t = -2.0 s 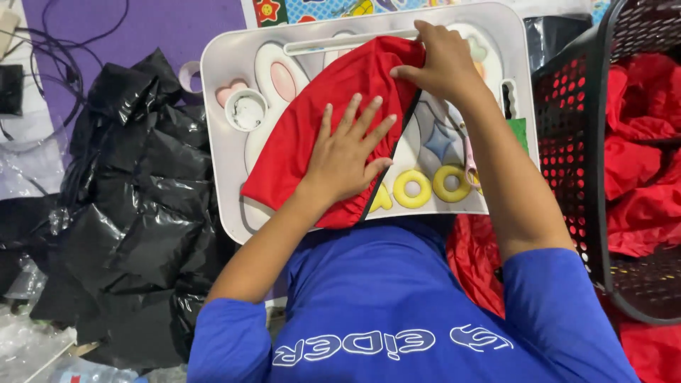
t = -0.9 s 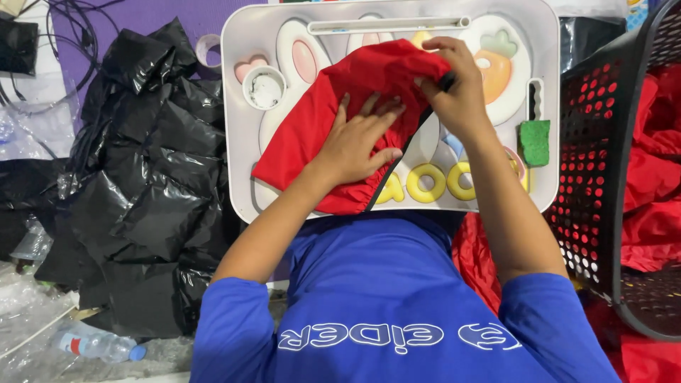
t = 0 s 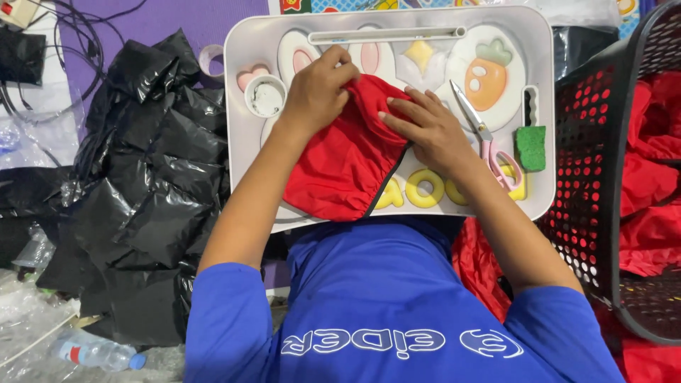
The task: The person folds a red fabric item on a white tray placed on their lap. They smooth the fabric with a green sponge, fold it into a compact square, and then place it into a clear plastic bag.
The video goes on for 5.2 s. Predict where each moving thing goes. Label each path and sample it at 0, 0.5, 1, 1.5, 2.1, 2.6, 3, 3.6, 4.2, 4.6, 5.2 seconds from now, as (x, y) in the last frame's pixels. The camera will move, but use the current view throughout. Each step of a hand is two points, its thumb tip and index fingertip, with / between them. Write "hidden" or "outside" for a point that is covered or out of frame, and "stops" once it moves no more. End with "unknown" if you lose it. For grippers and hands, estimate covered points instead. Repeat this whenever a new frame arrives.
red fabric item with black trim: (346, 151) (348, 148) (342, 138) (341, 139) (357, 131) (333, 137) (328, 140) (334, 144) (337, 143) (331, 144) (338, 121)
left hand: (337, 86)/(350, 80) (337, 103)/(356, 85) (374, 149)/(379, 114) (371, 152)/(380, 120) (351, 166)/(352, 134) (351, 195)/(344, 163) (318, 169)/(321, 163) (305, 125)/(289, 109) (315, 132)/(310, 111) (351, 154)/(331, 110) (366, 169)/(362, 126)
right hand: (411, 134)/(384, 115) (398, 150)/(384, 119) (407, 108)/(435, 93) (393, 127)/(424, 105) (417, 128)/(440, 113) (357, 175)/(362, 183) (353, 184)/(362, 190) (366, 209)/(367, 197) (371, 205)/(346, 190) (364, 203)/(351, 175) (350, 189)/(364, 142)

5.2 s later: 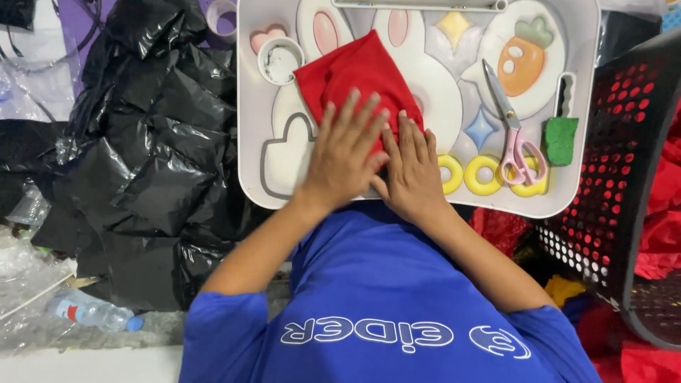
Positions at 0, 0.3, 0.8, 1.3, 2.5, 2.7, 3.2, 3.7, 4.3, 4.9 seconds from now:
red fabric item with black trim: (360, 96) (364, 95) (373, 95) (380, 105) (384, 108) (386, 106) (383, 110) (384, 107) (387, 105) (388, 93)
left hand: (386, 151)/(385, 104) (381, 169)/(392, 127) (381, 170)/(395, 136) (376, 181)/(397, 155) (378, 183)/(393, 160) (378, 187)/(393, 161) (371, 188)/(392, 161) (368, 189)/(386, 156) (349, 168)/(369, 136) (370, 116)/(363, 78)
right hand: (365, 171)/(385, 122) (396, 166)/(392, 129) (407, 151)/(395, 127) (397, 90)/(394, 52) (378, 112)/(364, 77) (376, 110)/(367, 72) (392, 112)/(385, 72) (394, 178)/(397, 141) (385, 191)/(390, 144) (408, 122)/(410, 87)

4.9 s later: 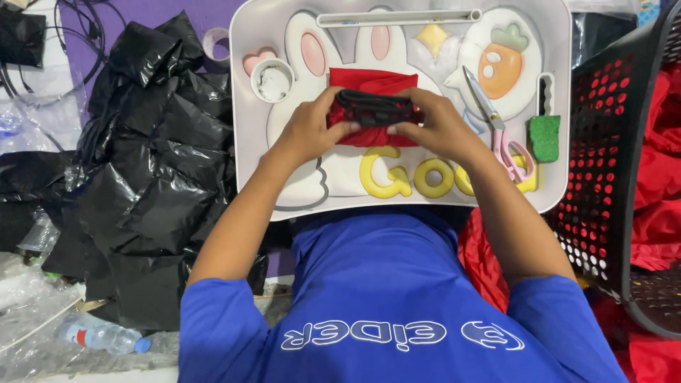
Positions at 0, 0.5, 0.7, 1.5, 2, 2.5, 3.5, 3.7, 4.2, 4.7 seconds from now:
left hand: (357, 129)/(348, 95) (348, 88)/(342, 68) (347, 86)/(341, 63) (359, 120)/(366, 87) (353, 93)/(345, 77) (345, 84)/(319, 61) (397, 128)/(369, 78) (381, 129)/(373, 78) (393, 122)/(390, 83) (386, 127)/(385, 101)
right hand: (394, 132)/(392, 99) (395, 101)/(403, 79) (395, 96)/(418, 79) (379, 140)/(372, 89) (405, 92)/(413, 63) (391, 107)/(400, 74) (393, 108)/(408, 67) (377, 125)/(390, 81) (522, 124)/(544, 109) (547, 131)/(565, 116)

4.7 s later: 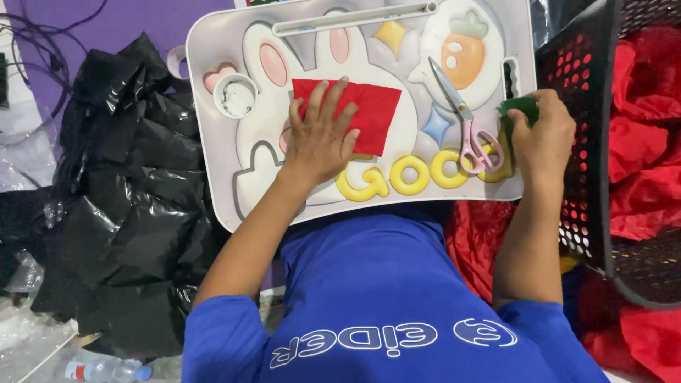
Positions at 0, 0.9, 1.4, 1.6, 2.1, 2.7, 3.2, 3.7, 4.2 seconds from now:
green sponge: (518, 112) (361, 89) (316, 52) (345, 65) (515, 106) (515, 124) stops
left hand: (355, 128)/(350, 102) (370, 149)/(372, 118) (368, 151)/(370, 118) (373, 150)/(372, 116) (340, 130)/(339, 108) (352, 133)/(349, 117) (329, 138)/(313, 66) (334, 131)/(302, 71) (336, 129)/(322, 97)
right hand: (516, 114)/(531, 98) (366, 87)/(367, 65) (319, 64)/(320, 43) (347, 69)/(350, 48) (513, 107)/(524, 86) (374, 114)/(392, 71) (367, 124)/(380, 89) (383, 107)/(414, 69) (344, 126)/(340, 92)

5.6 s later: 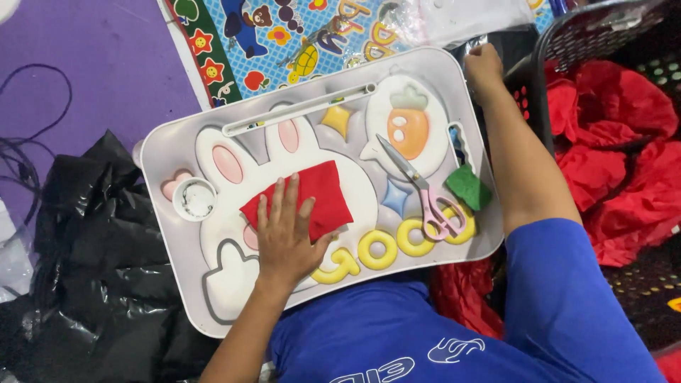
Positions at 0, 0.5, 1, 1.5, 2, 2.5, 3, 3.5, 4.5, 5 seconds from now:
clear plastic bag: (468, 16) (468, 16) (468, 16) (468, 16) (468, 16) (468, 16) outside outside outside (281, 166)
left hand: (338, 229)/(314, 194) (337, 233)/(316, 199) (334, 235)/(316, 201) (335, 237)/(318, 201) (331, 236)/(315, 202) (331, 236)/(318, 204) (332, 238)/(318, 204) (334, 239)/(318, 207) (319, 222)/(316, 199) (326, 236)/(297, 198)
right hand: (472, 59)/(470, 55) (462, 78)/(467, 81) (463, 78)/(466, 82) (474, 73)/(476, 76) (454, 43)/(453, 34) (449, 41)/(447, 39) (468, 1)/(467, 4) outside outside (300, 202)/(299, 209)

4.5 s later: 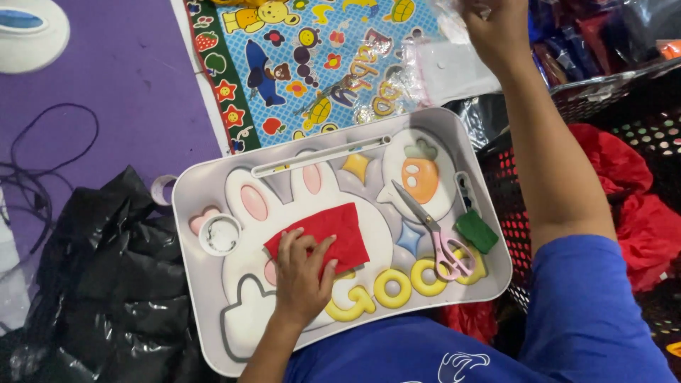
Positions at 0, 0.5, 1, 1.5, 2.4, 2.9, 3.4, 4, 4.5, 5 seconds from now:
red fabric item with black trim: (320, 242) (313, 247) (318, 242) (317, 248) (400, 254) (411, 249) (416, 255) (416, 264) (385, 275) (383, 277)
clear plastic bag: (452, 19) (299, 211) (299, 215) (292, 212) (319, 235) (322, 230) (322, 236) (315, 244) (305, 243) (304, 241)
left hand: (333, 261)/(331, 237) (342, 275)/(314, 236) (301, 243)/(288, 215) (290, 239)/(270, 209) (334, 289)/(343, 270) (331, 249)/(329, 244) (339, 246)/(337, 242) (348, 240)/(351, 234) (356, 235)/(356, 234) (359, 233)/(359, 229)
right hand: (465, 11)/(464, 3) (324, 241)/(322, 249) (333, 237)/(364, 201) (318, 259)/(343, 211) (412, 252)/(451, 224) (426, 246)/(466, 227) (433, 251)/(428, 243) (402, 270)/(424, 262) (391, 273)/(389, 265) (386, 265)/(388, 243)

